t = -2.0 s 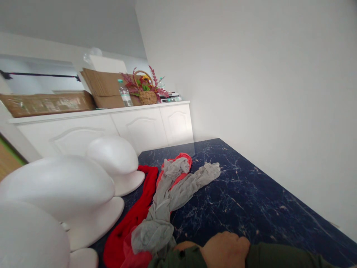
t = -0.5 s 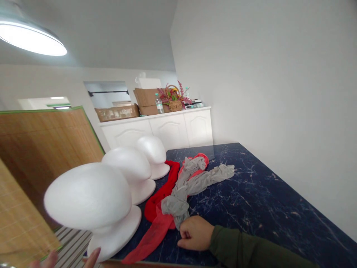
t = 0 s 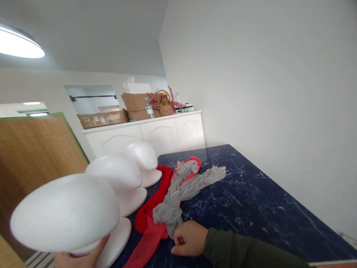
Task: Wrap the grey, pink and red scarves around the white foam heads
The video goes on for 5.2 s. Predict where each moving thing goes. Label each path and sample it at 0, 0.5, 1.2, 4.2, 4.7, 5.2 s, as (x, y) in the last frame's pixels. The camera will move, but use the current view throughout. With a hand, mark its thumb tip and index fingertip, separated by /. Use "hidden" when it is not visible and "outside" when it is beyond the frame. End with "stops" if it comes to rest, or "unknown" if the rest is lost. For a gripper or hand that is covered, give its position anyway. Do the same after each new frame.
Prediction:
white foam head: hidden hidden (213, 176) (188, 174) stops
grey scarf: (178, 193) (178, 193) (178, 193) (149, 179) (166, 181) (194, 207)
right hand: (173, 255)/(179, 248) (205, 190)/(200, 178) (214, 195)/(214, 178) unknown

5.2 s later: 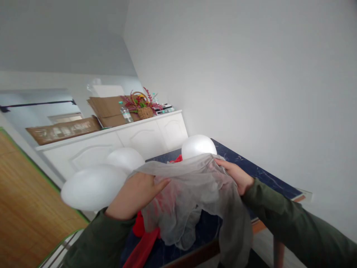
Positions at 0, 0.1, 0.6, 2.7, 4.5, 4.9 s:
grey scarf: (192, 194) (200, 193) (217, 185) (111, 180) (205, 185) (206, 189)
left hand: (168, 180)/(165, 175) (178, 194)/(172, 191) unknown
right hand: (213, 162)/(207, 166) (210, 158)/(203, 162) (197, 141)/(188, 153) (150, 136)/(141, 147) (210, 178)/(207, 173) (205, 199)/(201, 192)

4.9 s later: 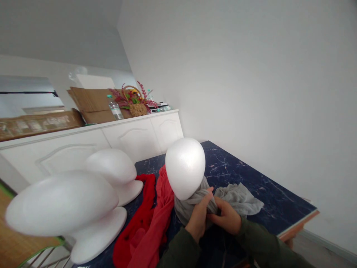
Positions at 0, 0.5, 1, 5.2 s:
grey scarf: (209, 203) (209, 195) (207, 188) (218, 155)
pink scarf: (160, 214) (160, 214) (160, 214) (158, 189)
left hand: (210, 194)/(212, 188) (197, 189)/(199, 183) (190, 197)/(195, 188) (183, 192)/(175, 184)
right hand: (208, 216)/(203, 207) (220, 186)/(221, 189) (220, 174)/(221, 173) (213, 172)/(213, 173)

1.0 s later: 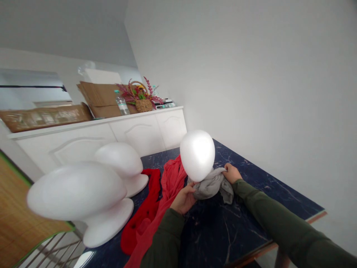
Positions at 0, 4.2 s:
grey scarf: (212, 184) (222, 152)
pink scarf: (167, 194) (167, 181)
left hand: (196, 191)/(200, 183) (188, 187)/(180, 179)
right hand: (224, 172)/(225, 171) (217, 169)/(217, 170)

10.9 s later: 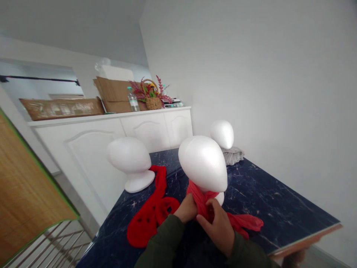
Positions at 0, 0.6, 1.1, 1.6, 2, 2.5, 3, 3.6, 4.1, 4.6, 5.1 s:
white foam head: (203, 167) (203, 167) (203, 167) (200, 163) (210, 160) (253, 145) (250, 147) (251, 147) (255, 148) (258, 149) (258, 149)
pink scarf: (205, 203) (203, 206) (200, 201) (205, 195) (212, 194) (243, 165) (242, 168) (242, 168) (243, 169) (245, 171) (245, 171)
red scarf: (153, 211) (153, 211) (153, 211) (153, 211) (153, 211) (153, 211) (153, 211) (161, 210) (165, 208) (165, 213) (195, 227)
left hand: (210, 203)/(213, 197) (201, 203)/(200, 205) (195, 201)/(195, 195) (194, 198)/(198, 188) (199, 197)/(197, 185) (198, 195)/(194, 186) (177, 189)/(174, 183) (163, 197)/(157, 201) (161, 185)/(158, 190) (155, 187)/(157, 182) (154, 217)/(154, 213)
right hand: (201, 217)/(205, 207) (213, 206)/(216, 211) (210, 201)/(215, 187) (217, 191)/(227, 180) (224, 184)/(216, 182) (258, 169)/(257, 167) (256, 171)/(265, 170) (254, 174)/(264, 170) (261, 173)/(268, 171) (179, 234)/(180, 220) (252, 207)/(254, 212)

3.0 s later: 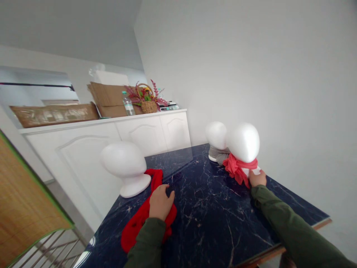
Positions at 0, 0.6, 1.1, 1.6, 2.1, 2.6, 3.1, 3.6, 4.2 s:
red scarf: (144, 216) (157, 213) (159, 212) (158, 217) (188, 229) (200, 245) (217, 247) (232, 259) (200, 243)
left hand: (172, 191)/(169, 186) (159, 200)/(153, 205) (156, 189)/(153, 194) (148, 191)/(151, 185) (148, 221)/(148, 217) (196, 264)/(194, 240) (155, 210)/(144, 211) (201, 211)/(200, 205) (184, 203)/(192, 197)
right hand: (250, 170)/(259, 169) (248, 173)/(258, 169) (254, 172)/(261, 170) (174, 237)/(175, 222) (246, 206)/(248, 211) outside/(188, 250) (247, 250)/(234, 246) (212, 232)/(213, 188) (198, 240)/(185, 225)

